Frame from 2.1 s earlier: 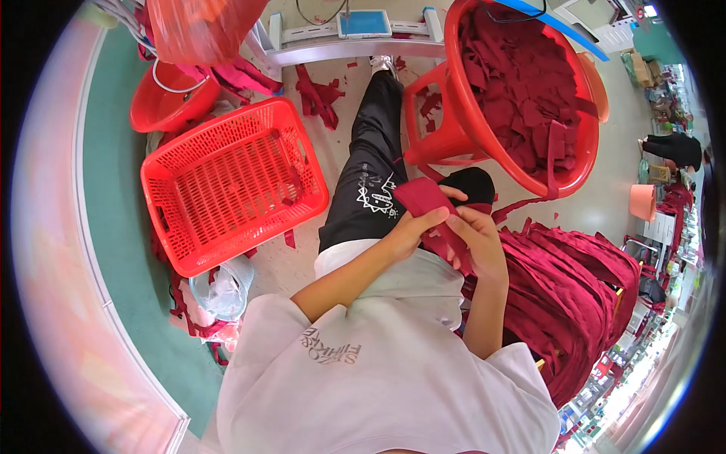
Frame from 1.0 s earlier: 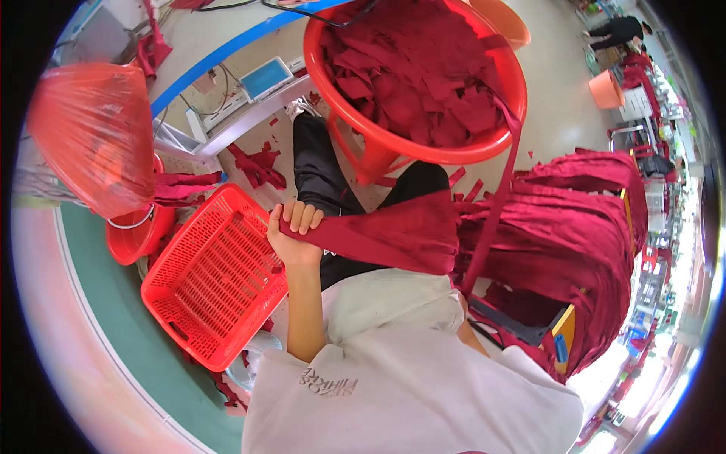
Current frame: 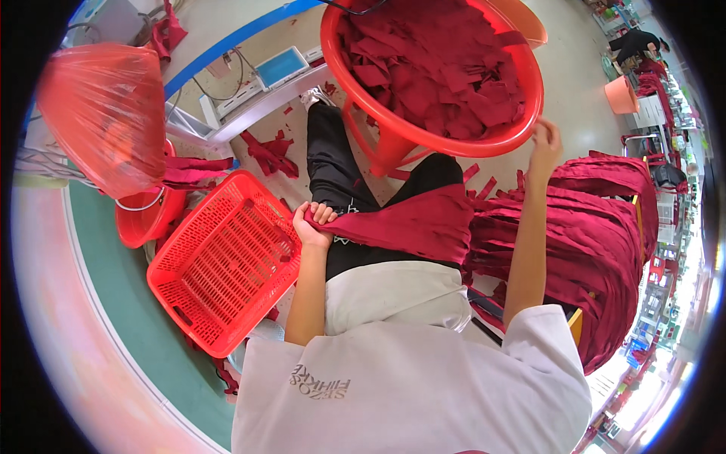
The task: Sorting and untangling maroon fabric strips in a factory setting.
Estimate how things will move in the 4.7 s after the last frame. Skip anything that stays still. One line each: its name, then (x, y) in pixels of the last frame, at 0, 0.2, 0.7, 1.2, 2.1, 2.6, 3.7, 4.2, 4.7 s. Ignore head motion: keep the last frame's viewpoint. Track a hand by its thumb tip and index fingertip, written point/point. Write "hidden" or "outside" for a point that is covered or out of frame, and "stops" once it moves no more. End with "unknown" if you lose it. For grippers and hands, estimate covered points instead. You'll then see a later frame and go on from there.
bundle of maroon fabric strips: (425, 225) (426, 225) (424, 227) (457, 238) (445, 246) (432, 235) (416, 255) (426, 223) (419, 225)
maroon fabric strip: hidden hidden (462, 50) (604, 167) (432, 173) (435, 155) (390, 200) (408, 250) (409, 234)
left hand: (307, 202)/(310, 213) (309, 199)/(312, 211) (317, 197)/(322, 210) (444, 177)/(463, 195) (431, 218)/(427, 225) (386, 195)/(410, 192) (379, 222)/(385, 243) (396, 232)/(404, 221) (293, 206)/(306, 225)
right hand: (533, 125)/(531, 119) (475, 114)/(485, 103) (502, 22)/(487, 5) unknown

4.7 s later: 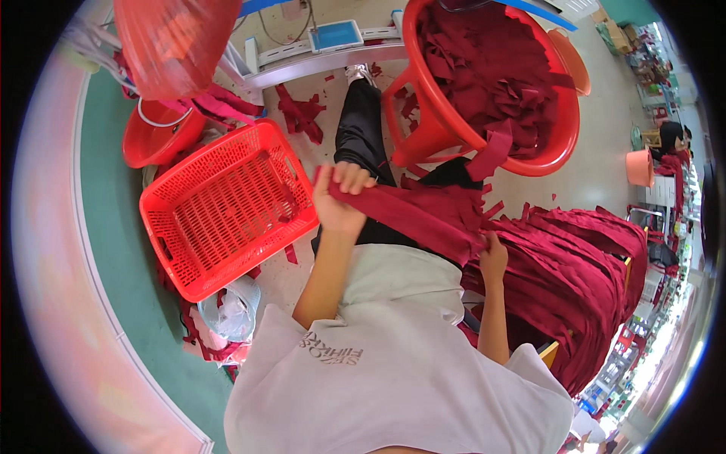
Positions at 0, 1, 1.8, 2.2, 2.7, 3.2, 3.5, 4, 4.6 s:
bundle of maroon fabric strips: (445, 216) (448, 232) (438, 226) (437, 218) (440, 220) (449, 222) stops
maroon fabric strip: (425, 225) (498, 238) hidden hidden hidden hidden hidden hidden hidden
maroon fabric strip: (491, 153) (491, 153) (491, 153) (484, 144) (508, 86) (541, 154) (546, 167) (504, 163) (482, 117)
left hand: (328, 163)/(336, 184) (305, 164)/(309, 177) (315, 169)/(320, 180) (320, 169)/(326, 181) (348, 161)/(353, 177) (412, 180)/(420, 196) (404, 180)/(409, 195) (401, 178)/(403, 192) (400, 165)/(414, 185)
right hand: (482, 240)/(485, 239) (610, 265)/(601, 261) (541, 216)/(544, 204) (495, 149)/(507, 144) (572, 58)/(542, 24) unknown

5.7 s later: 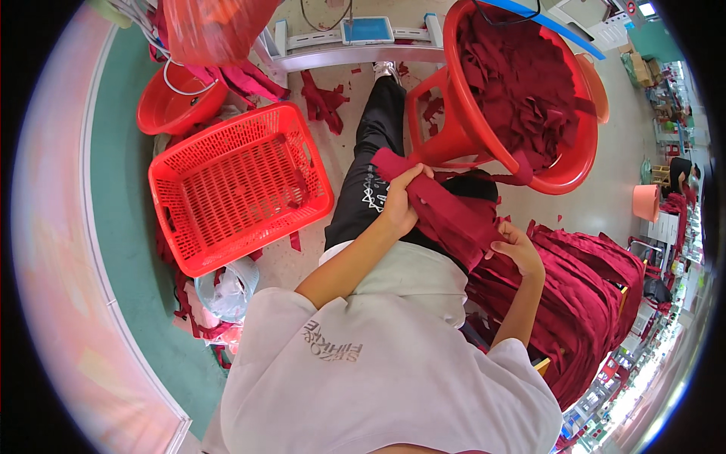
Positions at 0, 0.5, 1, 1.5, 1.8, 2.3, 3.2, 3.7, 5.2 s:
bundle of maroon fabric strips: (465, 227) (459, 229) (452, 223) (452, 225) (451, 225) (464, 228) (476, 231) (479, 217) (461, 227)
maroon fabric strip: (456, 218) (474, 224) (505, 255) hidden hidden hidden hidden hidden hidden
maroon fabric strip: hidden hidden hidden (539, 120) (571, 86) (603, 116) (459, 228) (437, 212) (506, 167)
left hand: (418, 166)/(425, 178) (361, 145)/(363, 160) (344, 151)/(347, 162) (341, 165)/(344, 176) (346, 165)/(349, 176) (432, 171)/(443, 185) (407, 155)/(439, 171) (417, 162)/(430, 186) (398, 165)/(394, 180)
right hand: (492, 245)/(502, 240) (561, 270)/(561, 262) (581, 301)/(585, 295) (546, 127)/(547, 118) (594, 102)/(587, 86) (624, 202)/(645, 135) (518, 257)/(514, 255) (445, 227)/(454, 220) (477, 186)/(489, 169)

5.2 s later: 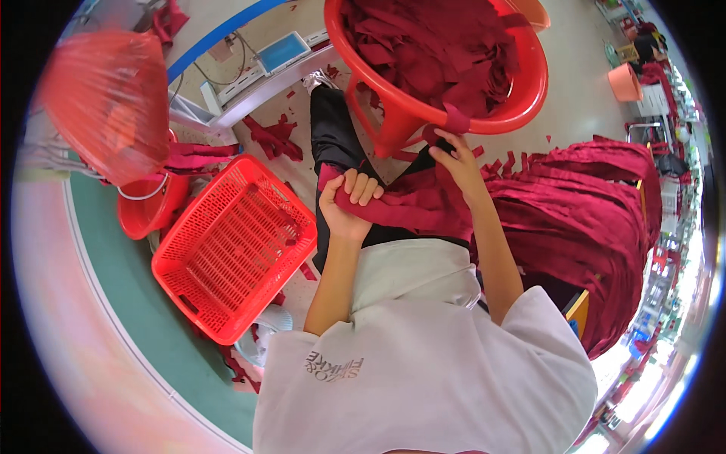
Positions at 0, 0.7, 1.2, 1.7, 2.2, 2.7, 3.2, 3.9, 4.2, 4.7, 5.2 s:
bundle of maroon fabric strips: (429, 208) (442, 204) (436, 202) (427, 203) (443, 192) (451, 194) (432, 203) (430, 199) (416, 208) (432, 212) (424, 210)
maroon fabric strip: (453, 125) (511, 168) (507, 136) (477, 239) hidden hidden hidden hidden hidden hidden hidden
maroon fabric strip: hidden hidden hidden hidden hidden hidden hidden (439, 48) (461, 70) (432, 111) (437, 90)
left hand: (340, 178)/(344, 194) (316, 183)/(320, 194) (314, 185)/(318, 195) (313, 187)/(316, 196) (348, 153)/(351, 175) (321, 135)/(329, 149) (285, 188)/(288, 201) (299, 203)/(303, 214) (292, 189)/(299, 203) (321, 183)/(324, 199) (323, 197)/(327, 212)
right hand: (435, 155)/(440, 132) (467, 245)/(464, 248) (504, 147)/(510, 133) (454, 251)/(453, 253) (455, 202)/(461, 180) (460, 220)/(468, 219) (502, 207)/(500, 198) (440, 52)/(442, 38) (506, 195)/(487, 196) (438, 165)/(419, 150) (404, 144)/(403, 137)

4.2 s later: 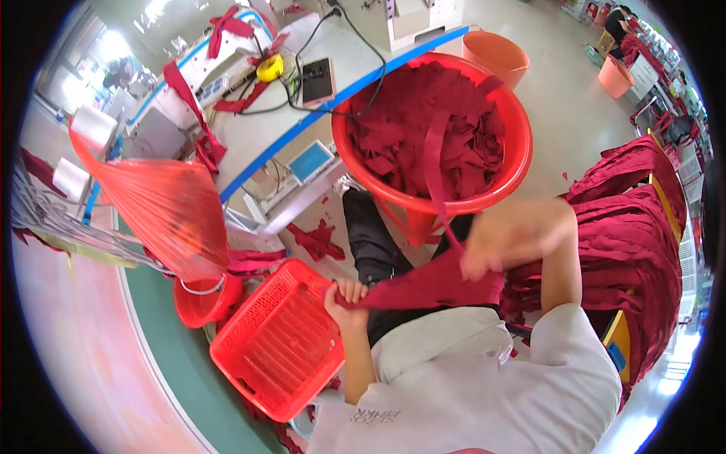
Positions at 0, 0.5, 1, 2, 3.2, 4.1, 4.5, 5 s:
bundle of maroon fabric strips: (442, 284) (454, 284) (446, 284) (422, 297) (420, 302) (453, 277) (458, 275) (445, 281)
maroon fabric strip: (434, 170) (431, 202) (443, 177) (417, 225) (430, 237) (549, 314) hidden hidden
left hand: (336, 282)/(342, 293) (358, 276)/(362, 288) (361, 286)/(366, 298) (357, 288)/(384, 280) (376, 275)/(390, 270) (336, 280)/(346, 291) (349, 280)/(353, 292) (345, 280)/(346, 292)
right hand: (490, 257)/(478, 262) (445, 245)/(427, 237) (425, 230)/(424, 224) (366, 281)/(363, 280) (399, 292)/(399, 286) (514, 332)/(515, 332) (513, 228)/(510, 227) (464, 190)/(465, 189)

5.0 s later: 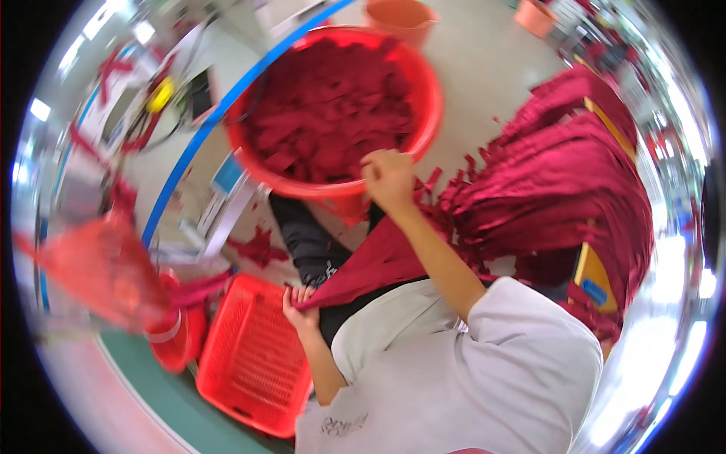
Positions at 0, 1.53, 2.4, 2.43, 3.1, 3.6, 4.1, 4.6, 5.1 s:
bundle of maroon fabric strips: (386, 259) (385, 258) (519, 358) (530, 359) (642, 331) (682, 286) (609, 182) (528, 126) (538, 146)
left hand: (287, 289)/(292, 300) (284, 245)/(296, 267) unknown
right hand: (368, 165)/(368, 163) (361, 222)/(349, 215) (476, 388)/(475, 368) (488, 393)/(490, 373) (615, 412)/(621, 419) (683, 322)/(687, 332) unknown

